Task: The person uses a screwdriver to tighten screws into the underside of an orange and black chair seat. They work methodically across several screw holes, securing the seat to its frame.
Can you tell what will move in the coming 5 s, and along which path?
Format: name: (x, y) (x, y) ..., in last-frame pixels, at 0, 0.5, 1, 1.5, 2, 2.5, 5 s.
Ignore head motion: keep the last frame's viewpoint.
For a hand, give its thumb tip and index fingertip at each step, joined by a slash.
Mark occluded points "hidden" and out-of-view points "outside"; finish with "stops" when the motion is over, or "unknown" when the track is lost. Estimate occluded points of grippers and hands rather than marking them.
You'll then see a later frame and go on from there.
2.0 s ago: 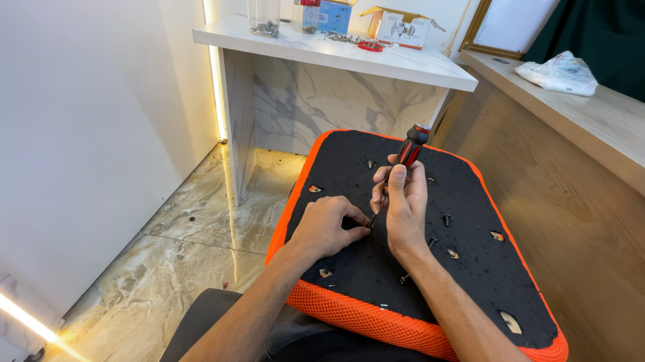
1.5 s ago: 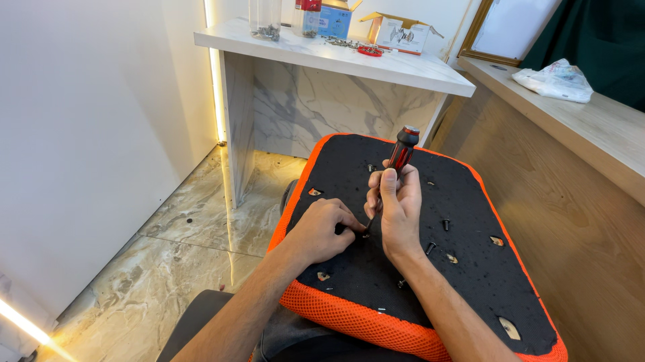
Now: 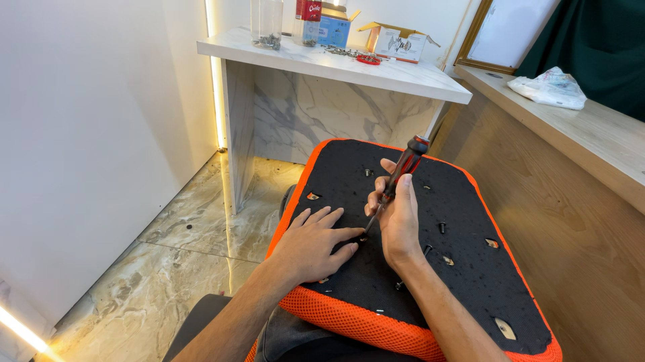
red and black screwdriver: (400, 175) (402, 174) (403, 173) (373, 165) (393, 170) (386, 169) (359, 177)
left hand: (356, 249)/(361, 233) (336, 236)/(292, 204) (324, 250)/(287, 215) (306, 235)/(290, 207) (316, 246)/(286, 209) (324, 237)/(309, 198) (366, 219)/(358, 222)
right hand: (408, 175)/(383, 165) (414, 177)/(385, 169) (410, 174)/(389, 163) (374, 166)/(363, 161) (400, 171)/(377, 167) (392, 172)/(369, 171) unknown

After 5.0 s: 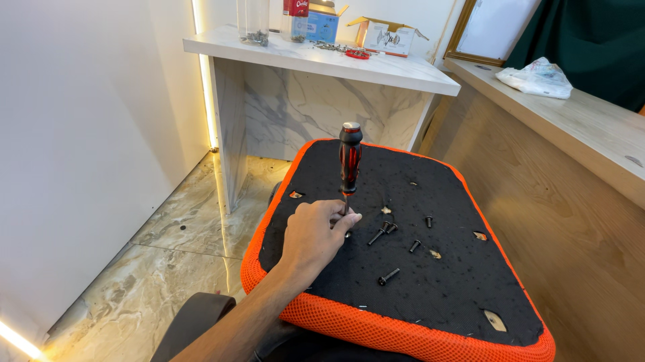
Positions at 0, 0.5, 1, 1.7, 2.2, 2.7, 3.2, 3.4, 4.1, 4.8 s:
red and black screwdriver: (349, 173) (348, 172) (359, 170) (372, 165) (369, 163) (376, 162) (379, 163) (375, 163) (377, 163) (382, 171)
left hand: (356, 216)/(350, 218) (356, 215)/(350, 217) (358, 219)/(351, 218) (358, 226)/(351, 223) (357, 227)/(351, 223) (358, 226)/(351, 222) (358, 236)/(341, 238) (357, 237)/(339, 238) (358, 236)/(343, 234) (357, 237)/(343, 230)

